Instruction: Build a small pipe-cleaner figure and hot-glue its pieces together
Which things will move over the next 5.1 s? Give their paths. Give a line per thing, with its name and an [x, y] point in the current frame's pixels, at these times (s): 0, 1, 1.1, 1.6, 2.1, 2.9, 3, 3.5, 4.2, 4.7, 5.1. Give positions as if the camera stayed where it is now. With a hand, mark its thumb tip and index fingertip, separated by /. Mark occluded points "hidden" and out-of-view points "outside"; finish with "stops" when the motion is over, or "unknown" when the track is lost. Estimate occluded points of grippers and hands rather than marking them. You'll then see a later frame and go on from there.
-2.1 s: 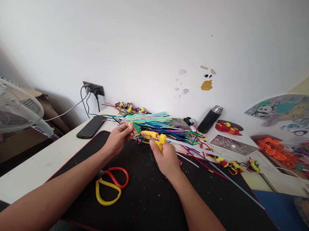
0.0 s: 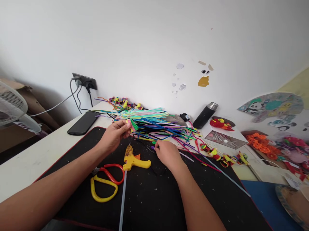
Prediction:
small multicolored pipe-cleaner figure: [132, 124] [141, 135] [141, 136] [141, 138] [141, 138] [142, 138] [142, 138] [143, 137] [143, 136] [143, 136] [142, 133]
small purple pipe-cleaner piece: [153, 148] [146, 138] [146, 138] [144, 138] [144, 139] [144, 141] [144, 141] [145, 142] [142, 139] [142, 139] [141, 136]
left hand: [132, 123]/[130, 129] [144, 137]/[140, 138] [144, 138]/[141, 139] [145, 141]/[143, 140] [146, 142]/[142, 142] [147, 142]/[144, 143] [147, 141]/[143, 144] [146, 137]/[143, 142] [143, 135]/[141, 139] [142, 134]/[141, 139] [141, 131]/[139, 137]
right hand: [157, 148]/[156, 148] [147, 139]/[148, 141] [146, 139]/[148, 141] [145, 141]/[147, 143] [145, 142]/[147, 144] [146, 142]/[148, 144] [145, 142]/[148, 145] [148, 138]/[149, 141] [142, 142]/[142, 140] [142, 142]/[142, 139] [146, 139]/[147, 137]

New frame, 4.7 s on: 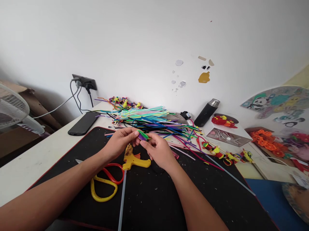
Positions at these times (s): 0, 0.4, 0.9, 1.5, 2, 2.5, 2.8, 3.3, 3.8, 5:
yellow hot glue gun: [131, 160] [131, 160] [131, 160] [131, 160] [131, 160] [130, 160] [130, 159] [152, 129] [155, 129] [152, 131]
small multicolored pipe-cleaner figure: [142, 135] [141, 132] [141, 134] [142, 134] [137, 129] [133, 124] [131, 122] [126, 120] [132, 124] [134, 128]
small purple pipe-cleaner piece: [141, 138] [140, 135] [141, 137] [141, 138] [137, 132] [133, 127] [131, 126] [125, 124] [132, 128] [136, 133]
left hand: [140, 133]/[140, 138] [140, 130]/[138, 136] [141, 132]/[140, 138] [142, 133]/[141, 138] [136, 126]/[135, 133] [131, 122]/[131, 129] [129, 120]/[129, 127] [124, 117]/[125, 123] [131, 122]/[132, 125] [136, 127]/[135, 130]
right hand: [141, 141]/[141, 138] [145, 138]/[146, 136] [145, 140]/[144, 141] [146, 141]/[145, 142] [144, 139]/[144, 142] [131, 168]/[135, 157] [133, 165]/[136, 159] [153, 131]/[152, 135] [151, 132]/[148, 138] [147, 134]/[149, 146]

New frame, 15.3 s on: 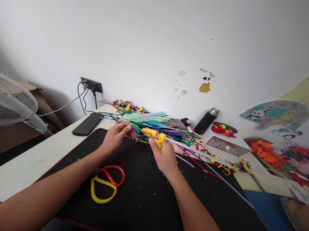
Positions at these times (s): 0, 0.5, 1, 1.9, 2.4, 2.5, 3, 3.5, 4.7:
yellow hot glue gun: [155, 135] [155, 135] [154, 135] [154, 136] [154, 136] [154, 136] [153, 137] [133, 155] [130, 164]
small multicolored pipe-cleaner figure: [135, 128] [134, 128] [135, 128] [134, 128] [134, 128] [134, 128] [130, 125] [128, 123] [134, 129]
small purple pipe-cleaner piece: [135, 132] [135, 132] [136, 133] [135, 132] [135, 132] [135, 132] [131, 128] [129, 126] [134, 131]
left hand: [134, 126]/[133, 132] [134, 126]/[133, 132] [134, 126]/[134, 132] [134, 126]/[134, 132] [133, 125]/[133, 131] [133, 125]/[133, 131] [129, 122]/[130, 128] [127, 119]/[127, 127] [133, 125]/[132, 133]
right hand: [150, 138]/[155, 151] [150, 139]/[155, 151] [150, 139]/[153, 150] [150, 139]/[152, 150] [150, 139]/[153, 150] [150, 139]/[152, 150] [148, 141]/[150, 149] [131, 161]/[137, 158] [159, 148]/[158, 146]

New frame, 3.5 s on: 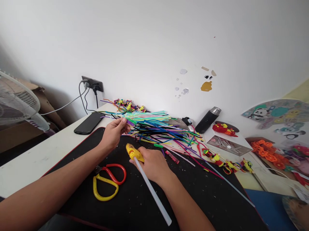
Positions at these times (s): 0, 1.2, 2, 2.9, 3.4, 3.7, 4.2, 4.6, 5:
yellow hot glue gun: [134, 153] [131, 162] stops
small multicolored pipe-cleaner figure: [129, 122] [135, 128] [140, 133] [144, 140] stops
small purple pipe-cleaner piece: [130, 124] [136, 130] [141, 137] [145, 145] [145, 146] [146, 147] [145, 147] [143, 143] [144, 144]
small green pipe-cleaner piece: [158, 146] [156, 144] [152, 138] [147, 140] [146, 140] [146, 140] [147, 141] stops
left hand: [128, 118]/[128, 126] [134, 124]/[133, 132] [141, 131]/[139, 137] [146, 139]/[144, 143] [146, 140]/[145, 144] [147, 142]/[145, 145] [148, 140]/[145, 145] [146, 136]/[144, 141] [147, 138]/[144, 142]
right hand: [132, 159]/[139, 157] [160, 147]/[159, 145] [153, 138]/[154, 141] [149, 140]/[149, 142] [148, 143]/[148, 145] [148, 144]/[148, 146] [147, 144]/[146, 146] [142, 145]/[147, 135] [143, 145]/[144, 141]

